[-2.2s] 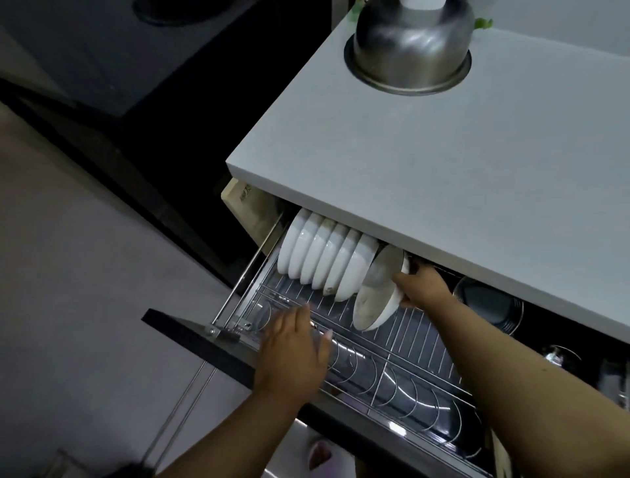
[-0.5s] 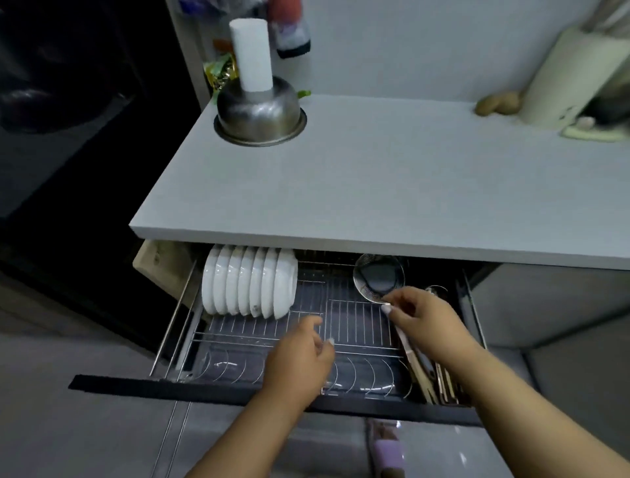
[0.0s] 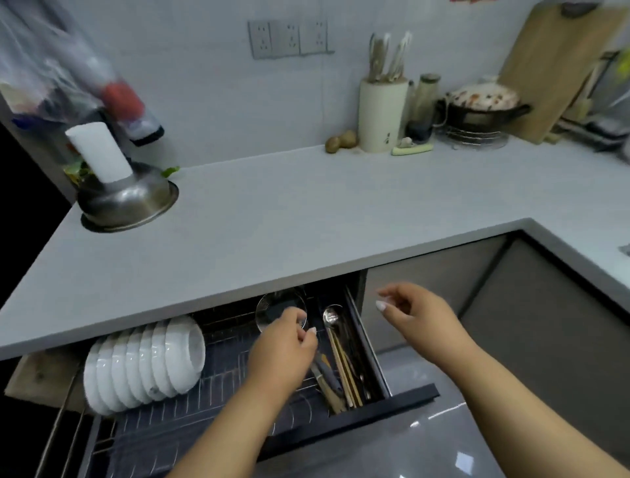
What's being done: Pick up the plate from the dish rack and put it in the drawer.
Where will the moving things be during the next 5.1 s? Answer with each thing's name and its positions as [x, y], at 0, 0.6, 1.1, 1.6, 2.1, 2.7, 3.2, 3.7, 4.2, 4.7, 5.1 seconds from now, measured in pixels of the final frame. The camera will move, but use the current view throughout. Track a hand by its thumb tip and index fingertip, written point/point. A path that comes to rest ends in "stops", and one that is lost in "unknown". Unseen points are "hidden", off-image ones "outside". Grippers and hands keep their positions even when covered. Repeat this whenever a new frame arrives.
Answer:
white plate: hidden outside outside outside outside outside outside outside outside outside [540, 258]
left hand: [313, 323]/[308, 310] [554, 293]/[541, 282] outside outside outside outside outside outside outside [615, 261]/[612, 260] [474, 256]/[493, 257]
right hand: [378, 301]/[376, 292] outside outside outside outside outside outside outside outside outside [595, 244]/[595, 238]

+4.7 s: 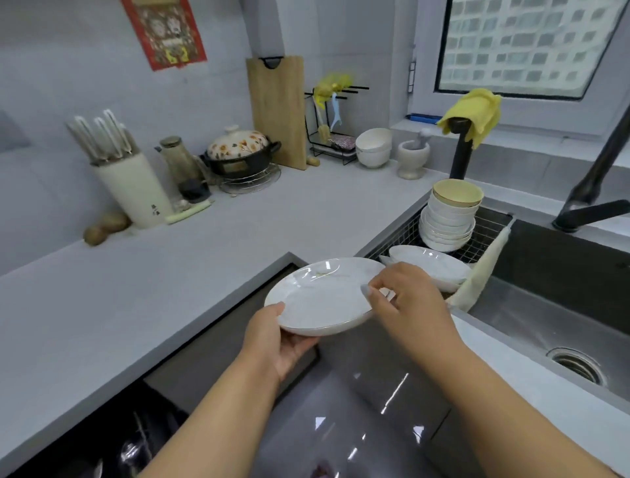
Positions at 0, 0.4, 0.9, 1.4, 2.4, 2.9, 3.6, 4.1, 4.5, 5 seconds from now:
white plate: [330, 295] [194, 355] outside outside outside outside outside outside stops
left hand: [288, 309]/[296, 303] [118, 389]/[145, 378] outside outside outside outside outside outside outside [165, 464]/[168, 437]
right hand: [363, 284]/[367, 294] [227, 324]/[240, 309] outside outside outside outside outside outside outside [236, 398]/[238, 401]

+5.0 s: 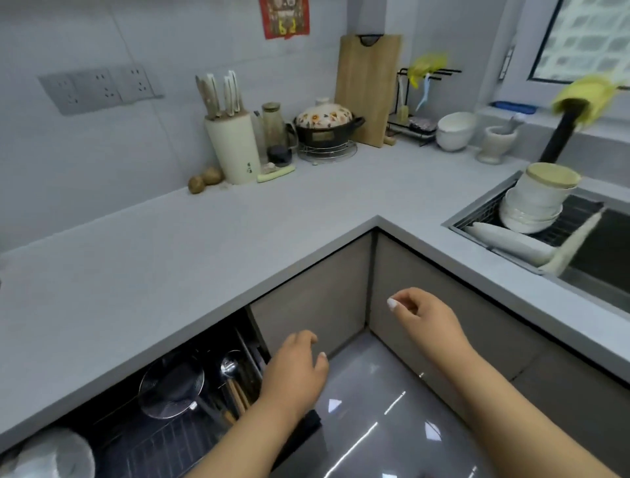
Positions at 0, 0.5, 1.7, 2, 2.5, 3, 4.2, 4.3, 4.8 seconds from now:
white plate: [514, 239] [514, 239] [519, 231] [522, 228] [529, 203] [469, 197] outside outside [80, 476]
left hand: [323, 346]/[316, 331] [477, 281]/[456, 255] [514, 254]/[487, 221] [516, 253]/[487, 223] [514, 252]/[484, 223] [433, 182]/[451, 200] outside outside outside
right hand: [390, 300]/[389, 305] [543, 232]/[541, 244] [506, 237]/[503, 241] [511, 227]/[515, 232] [535, 192]/[537, 194] [506, 190]/[498, 194] [127, 437]/[124, 440] [111, 446]/[110, 446] [77, 449]/[89, 437]

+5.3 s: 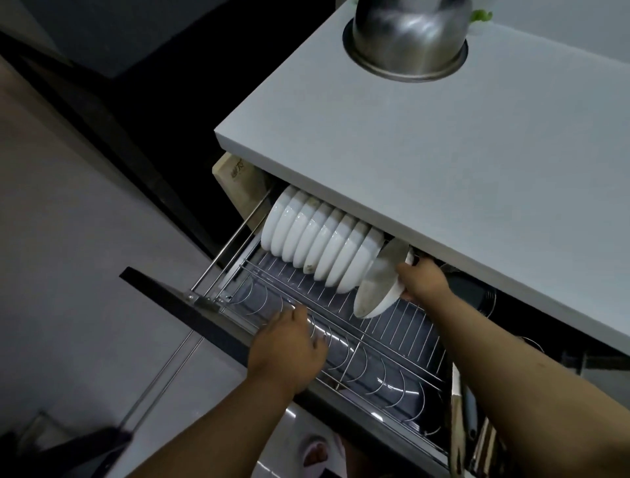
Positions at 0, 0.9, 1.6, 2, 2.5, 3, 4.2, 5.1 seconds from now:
white plate: [383, 280] [369, 269] stops
left hand: [321, 327]/[307, 303] [316, 328]/[306, 309] [345, 346]/[338, 321] [469, 429]/[460, 389] outside outside outside unknown
right hand: [395, 266]/[402, 270] [374, 242]/[388, 251] [451, 349]/[449, 344] [604, 471]/[602, 459] outside unknown

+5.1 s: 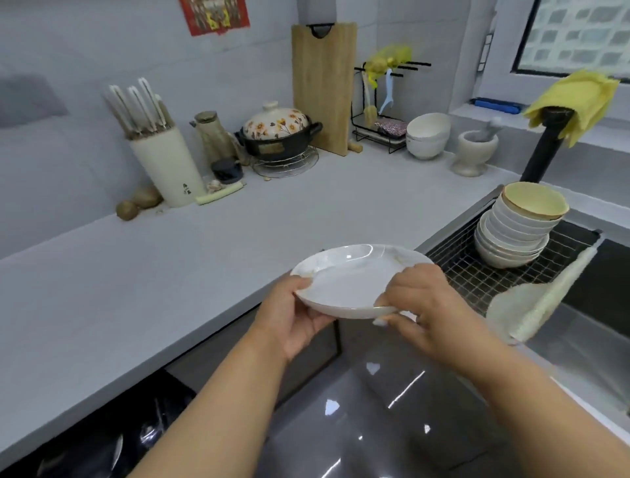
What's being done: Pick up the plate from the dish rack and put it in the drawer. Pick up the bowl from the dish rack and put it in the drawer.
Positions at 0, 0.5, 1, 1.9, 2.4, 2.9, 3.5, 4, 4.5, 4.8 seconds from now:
white plate: [361, 281] outside outside outside outside outside outside outside stops
left hand: [309, 281]/[324, 273] outside outside outside outside outside outside outside outside outside
right hand: [376, 318]/[379, 316] [131, 415]/[125, 424] outside outside outside outside outside outside outside [187, 464]/[197, 468]

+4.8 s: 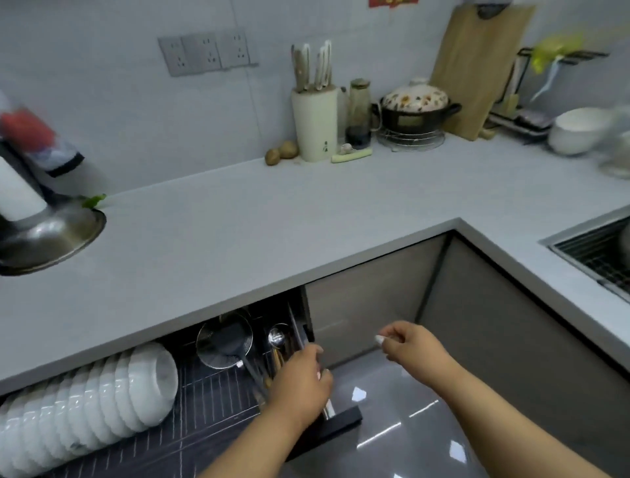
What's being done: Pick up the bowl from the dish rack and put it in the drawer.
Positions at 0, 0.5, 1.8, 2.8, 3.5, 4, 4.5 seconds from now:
yellow bowl with orange rim: hidden outside outside outside outside [529, 243] [156, 424]
left hand: [328, 365]/[327, 344] [522, 314]/[517, 298] [607, 257]/[586, 234] [606, 258]/[580, 236] [614, 209]/[623, 230] [443, 247]/[460, 253] [122, 411]/[164, 406]
right hand: [375, 338]/[380, 344] [592, 289]/[593, 298] outside outside outside [525, 237]/[495, 252] [213, 372]/[208, 377]

